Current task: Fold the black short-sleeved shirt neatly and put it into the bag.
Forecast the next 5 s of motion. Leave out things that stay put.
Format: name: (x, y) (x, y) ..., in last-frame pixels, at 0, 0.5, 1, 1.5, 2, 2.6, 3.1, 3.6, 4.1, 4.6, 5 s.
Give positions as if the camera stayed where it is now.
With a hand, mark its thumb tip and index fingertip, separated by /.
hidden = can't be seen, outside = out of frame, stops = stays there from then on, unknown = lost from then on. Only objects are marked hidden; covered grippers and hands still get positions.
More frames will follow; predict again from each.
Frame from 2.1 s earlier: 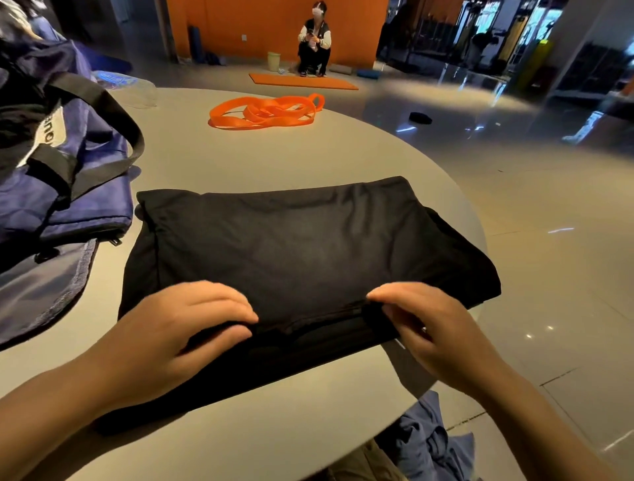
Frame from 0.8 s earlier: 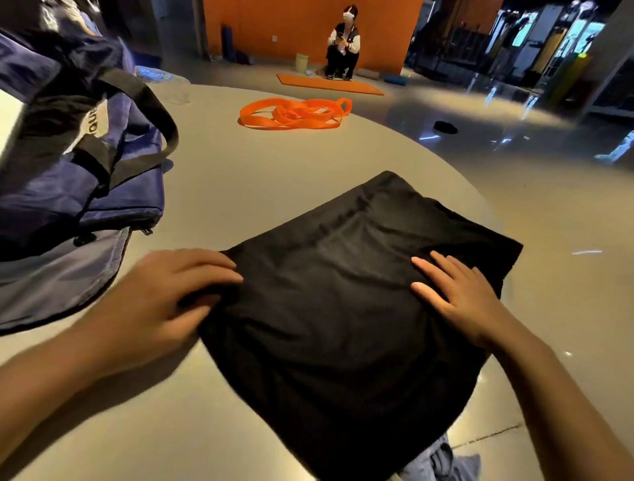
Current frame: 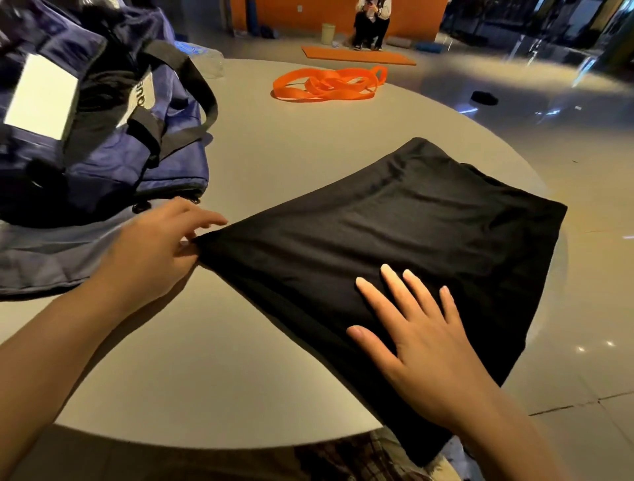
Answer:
black short-sleeved shirt: (401, 258) (411, 254) (406, 250) (382, 262) (377, 254) (377, 259) (384, 252) (391, 250) (394, 246) (395, 246) (412, 208)
left hand: (196, 250)/(223, 222) (255, 291)/(269, 262) (196, 228)/(209, 219) (316, 137)/(315, 107) (366, 145)/(366, 140) (359, 142)/(357, 140) (351, 177)/(332, 176) (311, 142)/(316, 136) (277, 172)/(281, 169) (266, 171)/(273, 163) (344, 77)/(352, 66)
right hand: (364, 326)/(358, 264) (388, 399)/(384, 371) (393, 318)/(370, 295) (459, 247)/(443, 225) (464, 217)/(453, 205) (464, 221)/(463, 203) (429, 230)/(428, 222) (423, 245)/(424, 241) (418, 249)/(413, 209) (425, 254)/(417, 249) (501, 157)/(502, 138)

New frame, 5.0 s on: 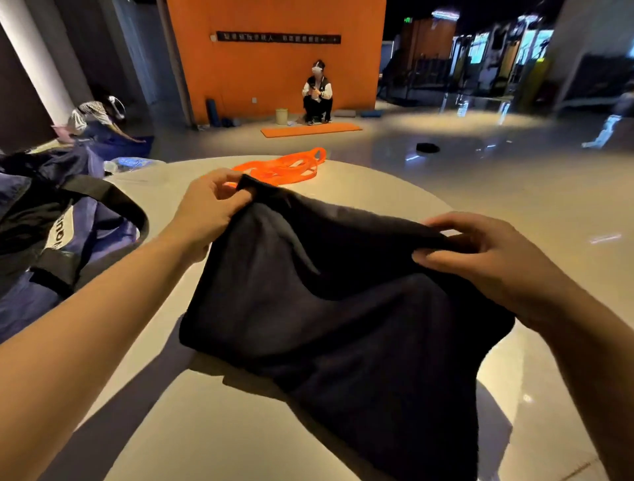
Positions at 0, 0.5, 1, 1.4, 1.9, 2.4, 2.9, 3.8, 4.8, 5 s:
black short-sleeved shirt: (342, 312) (349, 335) (360, 333) (347, 327) (304, 349) (307, 369) (299, 373) (293, 406) (281, 400) (300, 371)
left hand: (254, 190)/(259, 180) (292, 228)/(299, 218) (307, 228)/(304, 215) (352, 286)/(352, 258) (285, 305)/(278, 264) (252, 272)/(256, 264) (241, 257)/(231, 251) outside (190, 321)/(176, 310) (225, 314)/(228, 302)
right hand: (410, 254)/(406, 235) (428, 302)/(430, 300) (440, 287)/(439, 283) (428, 317)/(404, 288) (320, 334)/(324, 289) (345, 395)/(336, 337) (334, 383)/(330, 322) outside/(372, 462) (407, 318)/(397, 318) (357, 300)/(361, 301)

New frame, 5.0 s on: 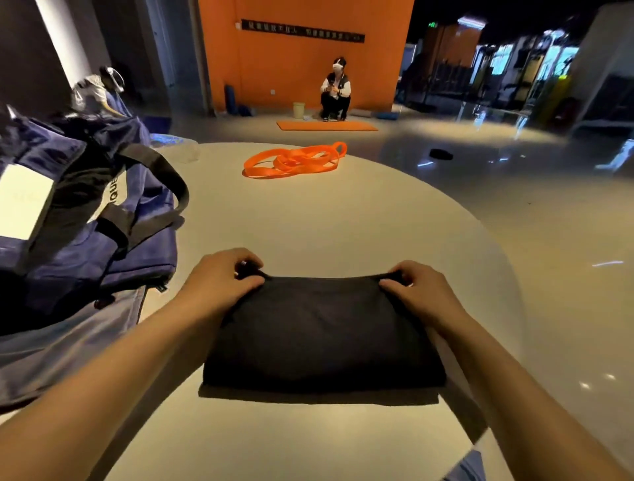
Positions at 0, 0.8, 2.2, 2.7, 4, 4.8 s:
black short-sleeved shirt: (324, 332) (332, 329) (290, 353) (375, 350) (423, 383) (422, 392)
left hand: (262, 276)/(265, 266) (326, 309)/(325, 273) (261, 343)/(271, 259) (416, 357)/(405, 284) (366, 362)/(379, 345) (423, 423)/(438, 355)
right hand: (378, 276)/(381, 278) (344, 270)/(343, 249) (268, 404)/(283, 302) (434, 303)/(408, 279) (431, 296)/(438, 302) (433, 366)/(418, 315)

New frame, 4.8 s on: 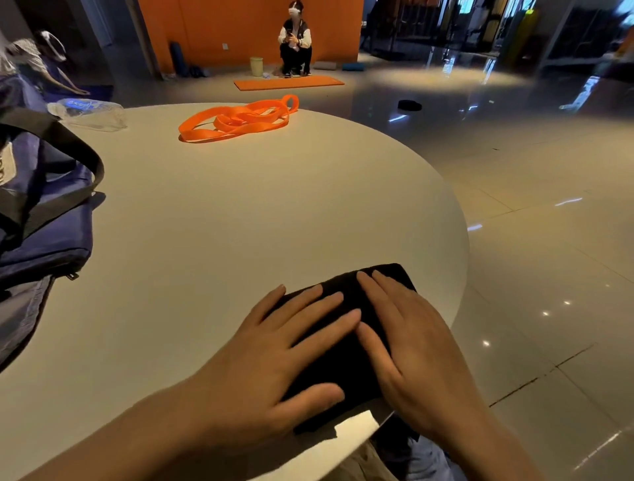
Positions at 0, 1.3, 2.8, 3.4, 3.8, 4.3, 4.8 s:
black short-sleeved shirt: (349, 352) (406, 244) (402, 247) (402, 247) (402, 247) (392, 261) (391, 357)
navy blue duffel bag: (35, 188) (35, 188) (49, 217) (138, 279) (141, 272) (151, 271) (151, 271)
left hand: (344, 385)/(364, 312) (382, 278)/(368, 278) (134, 323)/(140, 291) outside/(196, 394) (182, 429)/(193, 361) (294, 357)/(309, 307) (406, 403)/(393, 288)
right hand: (359, 324)/(350, 272) (471, 232)/(475, 224) (202, 308)/(164, 257) (226, 467)/(247, 359) (264, 379)/(293, 285) (381, 261)/(382, 240) (410, 345)/(397, 308)

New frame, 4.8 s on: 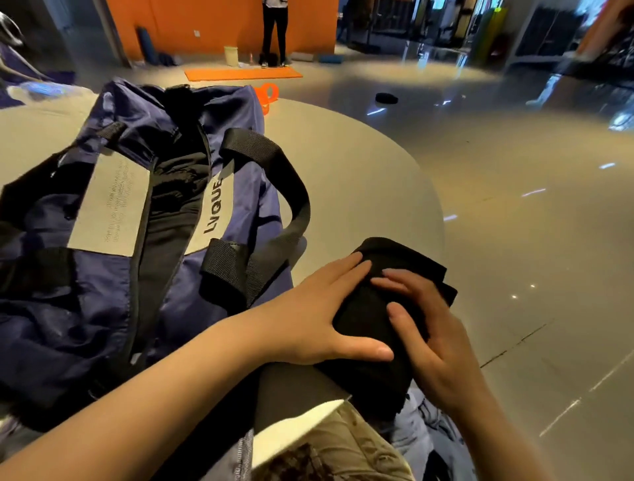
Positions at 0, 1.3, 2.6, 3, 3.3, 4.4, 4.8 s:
black short-sleeved shirt: (376, 317) (198, 241) (36, 256) (13, 254) (4, 249) (60, 237) (64, 228)
navy blue duffel bag: (149, 248) (126, 264) (100, 229) (99, 231) (95, 242) stops
left hand: (390, 352)/(377, 257) (134, 278)/(123, 242) outside outside outside outside outside
right hand: (393, 303)/(381, 272) (167, 215)/(178, 132) outside outside/(4, 204) outside/(16, 180) (114, 221)/(108, 157) outside

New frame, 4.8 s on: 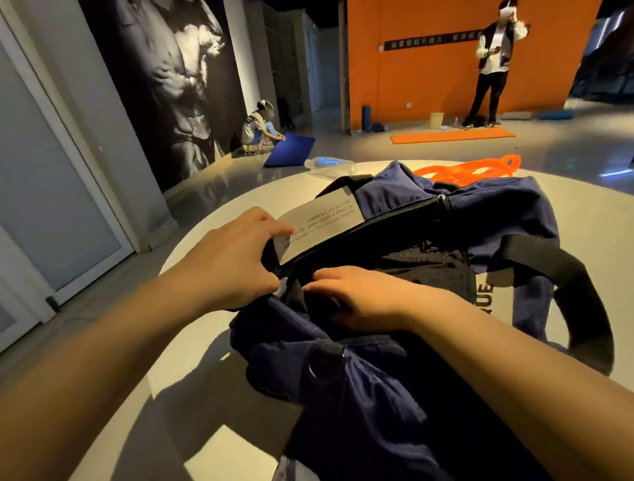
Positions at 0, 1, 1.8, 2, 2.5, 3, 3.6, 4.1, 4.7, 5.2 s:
black short-sleeved shirt: (371, 288) (395, 296) (389, 309) (382, 291) (436, 329) (477, 333) (433, 333) (490, 315) (496, 314) (515, 329)
navy blue duffel bag: (396, 312) (395, 296) (393, 301) (404, 296) (437, 334) (462, 337) (446, 334) (458, 328) (465, 332) (468, 332)
left hand: (278, 272)/(295, 217) (266, 288)/(292, 235) (260, 291)/(287, 228) (302, 276)/(312, 229) (400, 331)/(377, 286) (457, 299)/(459, 283) (412, 290)/(409, 263) (508, 279)/(480, 235) (588, 357)/(551, 346) (563, 392)/(594, 393)
right hand: (325, 313)/(304, 285) (294, 330)/(292, 300) (275, 344)/(299, 294) (312, 340)/(308, 300) (472, 371)/(447, 326) (485, 308)/(498, 263) (504, 329)/(537, 262) (575, 353)/(577, 284) (601, 381)/(603, 313) (603, 389)/(605, 321)

